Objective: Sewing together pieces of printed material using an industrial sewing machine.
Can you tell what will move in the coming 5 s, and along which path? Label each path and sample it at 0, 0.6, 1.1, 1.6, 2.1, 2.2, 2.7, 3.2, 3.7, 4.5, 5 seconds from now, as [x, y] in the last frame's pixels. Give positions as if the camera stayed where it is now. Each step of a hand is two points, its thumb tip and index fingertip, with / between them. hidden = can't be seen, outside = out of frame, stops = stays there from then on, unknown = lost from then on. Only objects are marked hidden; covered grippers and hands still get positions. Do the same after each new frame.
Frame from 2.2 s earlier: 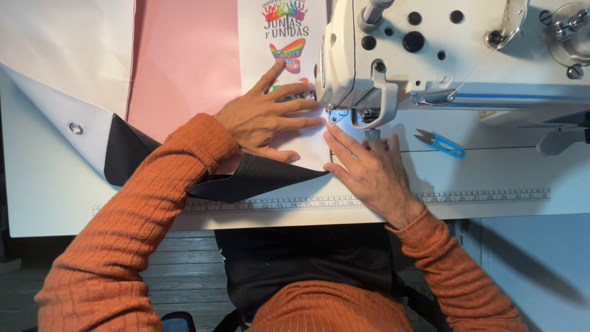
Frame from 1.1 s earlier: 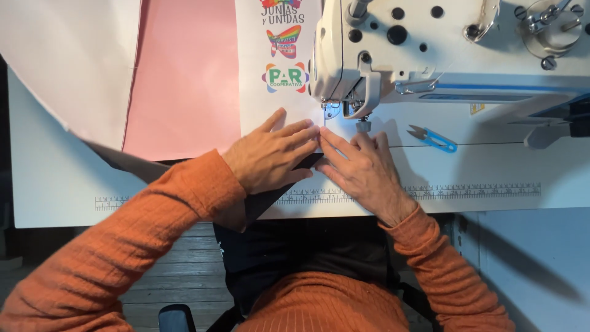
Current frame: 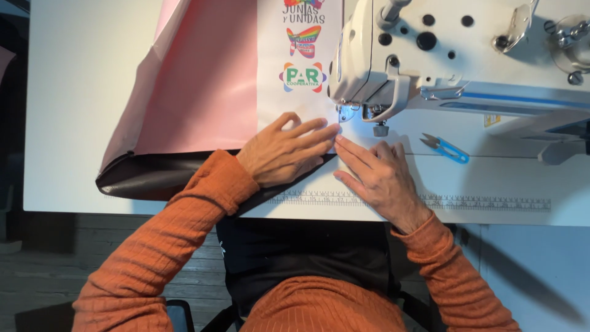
pink, white and black printed fabric piece: [221, 97] [219, 80] [217, 70] [218, 67] [211, 66] [213, 67] [210, 64] [213, 58] [214, 55] [211, 55] [189, 107]
blue thread snips: [446, 148] [446, 148] [446, 148] [446, 148] [446, 148] [446, 148] [446, 148] [446, 148] [446, 148] [431, 148] [426, 163]
left hand: [316, 159]/[326, 138] [313, 142]/[325, 123] [309, 133]/[329, 119] [308, 124]/[329, 113] [308, 115]/[326, 107] [309, 114]/[326, 106] [308, 115]/[326, 109] [306, 114]/[325, 105] [309, 111]/[327, 101] [313, 123]/[315, 91] [304, 168]/[304, 123]
right hand: [339, 176]/[339, 147] [335, 169]/[337, 130] [334, 158]/[336, 122] [394, 147]/[406, 127] [490, 164]/[535, 140] [492, 167]/[532, 145] [492, 166]/[540, 143] [519, 162]/[546, 154] [374, 104]/[376, 104] [420, 154]/[429, 137] [422, 164]/[433, 151]

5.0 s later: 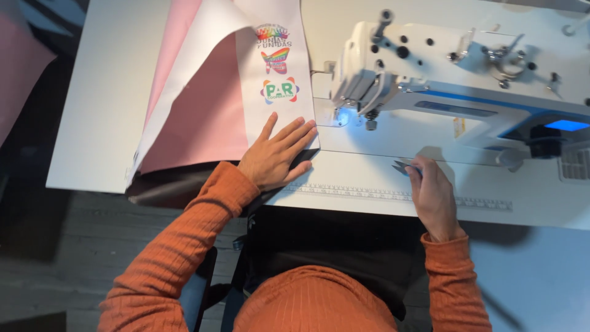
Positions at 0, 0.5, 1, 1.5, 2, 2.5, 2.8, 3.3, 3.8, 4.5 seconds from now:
pink, white and black printed fabric piece: [219, 106] [135, 142] [131, 156] [133, 160] [136, 149] [147, 151] [135, 145] [148, 153] [144, 142] [129, 134]
blue thread snips: [410, 170] [295, 184] [249, 173] [243, 169] [392, 155] [408, 140] [408, 140] [408, 140] [411, 151] [248, 83]
left hand: [310, 165]/[313, 128] [234, 177]/[236, 156] [224, 175]/[224, 156] [226, 179]/[224, 162] [217, 202]/[191, 180] [207, 211]/[192, 219] [196, 204]/[157, 204] [194, 88]/[171, 71] [215, 5]/[211, 6] outside
right hand: [407, 171]/[416, 161] [292, 187]/[293, 185] [259, 159]/[250, 180] [255, 155]/[251, 177] [389, 151]/[396, 150] [357, 170]/[362, 159] [281, 192]/[282, 180] [384, 158]/[391, 150] [415, 163]/[423, 156] [262, 82]/[244, 97]

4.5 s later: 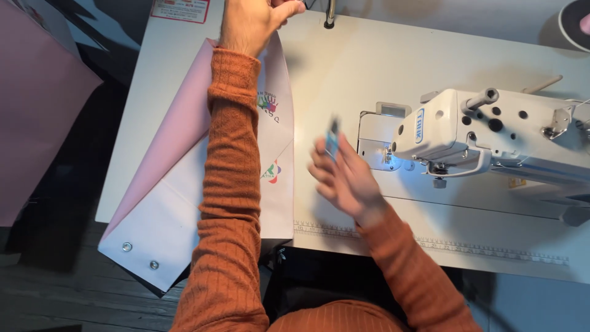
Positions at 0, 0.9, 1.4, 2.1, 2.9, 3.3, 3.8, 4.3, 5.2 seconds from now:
pink, white and black printed fabric piece: [194, 175] [192, 167] [236, 158] [236, 158] [236, 158] [236, 158] [220, 189] [241, 199] [280, 235]
blue thread snips: [332, 140] [281, 48] [327, 27] [346, 30] [500, 223] [504, 232] stops
left hand: [301, 9]/[290, 14] outside/[283, 0] outside/[245, 3] [148, 9]/outside [193, 12]/[177, 6] [273, 183]/[233, 171] [242, 294]/[218, 280] [259, 282]/[268, 260] [291, 263]/[302, 223]
right hand: [340, 136]/[322, 151] [292, 36]/[281, 57] [342, 23]/[323, 46] [364, 20]/[342, 51] [489, 229]/[509, 217] [457, 238]/[462, 234] [304, 272]/[300, 253] [325, 222]/[325, 188] [302, 316]/[317, 275]

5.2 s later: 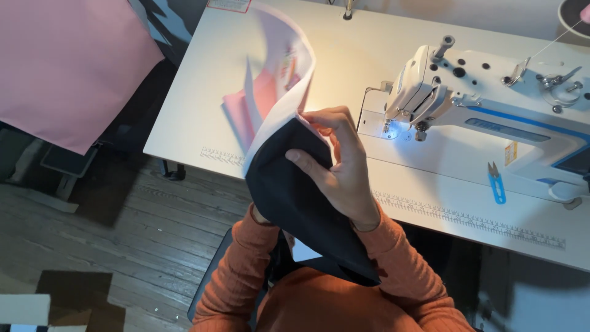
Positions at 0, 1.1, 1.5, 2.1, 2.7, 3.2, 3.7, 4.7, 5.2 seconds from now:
pink, white and black printed fabric piece: [286, 157] [283, 195] [277, 206] [276, 210] [278, 241] [269, 205] [265, 204] [255, 198] [256, 184]
left hand: [290, 155]/[304, 130] [290, 228]/[290, 173] [284, 188]/[279, 172] [293, 230]/[281, 183] [288, 212]/[277, 194] [236, 236]/[208, 229] [245, 183]/[247, 166] [275, 186]/[275, 168] [283, 189]/[290, 171]
right hand: [288, 155]/[303, 119] [280, 195]/[292, 180] [324, 200]/[315, 171] [297, 210]/[304, 197] [315, 201]/[309, 204] [331, 168]/[333, 172] [321, 164]/[314, 168] [297, 174]/[305, 163] [309, 182]/[316, 173]

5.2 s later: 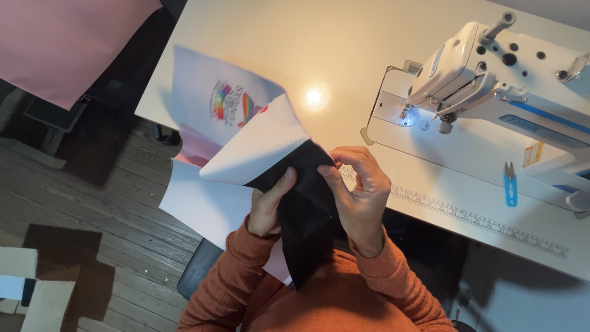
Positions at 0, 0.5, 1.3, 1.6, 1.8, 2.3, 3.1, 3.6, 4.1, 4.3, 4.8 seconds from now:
pink, white and black printed fabric piece: [258, 161] [261, 157] [279, 188] [308, 167] [322, 161] [339, 154] [336, 158] [332, 149] [340, 163] [339, 149] [342, 135]
left hand: [290, 171]/[299, 152] [283, 167]/[288, 152] [325, 119]/[317, 81] [373, 123]/[370, 113] [395, 123]/[389, 115] [408, 131]/[409, 115] [403, 131]/[396, 123] [383, 73]/[382, 70] [382, 145]/[390, 136] [391, 136]/[402, 127] [396, 132]/[408, 122]
right hand: [321, 166]/[330, 157] [320, 165]/[321, 160] [329, 154]/[327, 148] [368, 147]/[363, 150] [393, 145]/[384, 153] [398, 166]/[413, 144] [391, 173]/[402, 152] [391, 175]/[402, 156] [392, 173]/[405, 156] [396, 167]/[409, 149] [392, 162]/[413, 144]

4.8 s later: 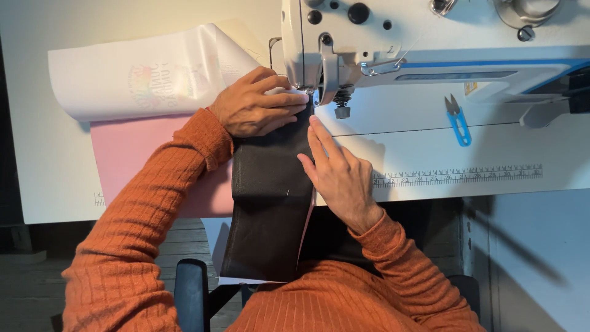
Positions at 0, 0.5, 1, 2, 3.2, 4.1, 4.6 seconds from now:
pink, white and black printed fabric piece: [230, 157] [230, 153] [224, 156] [190, 139] [184, 145] [183, 134] [182, 136]
left hand: [294, 121]/[302, 103] [292, 109]/[300, 95] [289, 105]/[297, 89] [304, 133]/[299, 97] [306, 131]/[302, 97] [304, 130]/[303, 93] [300, 130]/[298, 94]
right hand: [302, 158]/[314, 130] [300, 148]/[310, 118] [299, 144]/[308, 115] [337, 100]/[338, 87] [479, 136]/[508, 117] [481, 134]/[523, 110] [476, 142]/[512, 126]

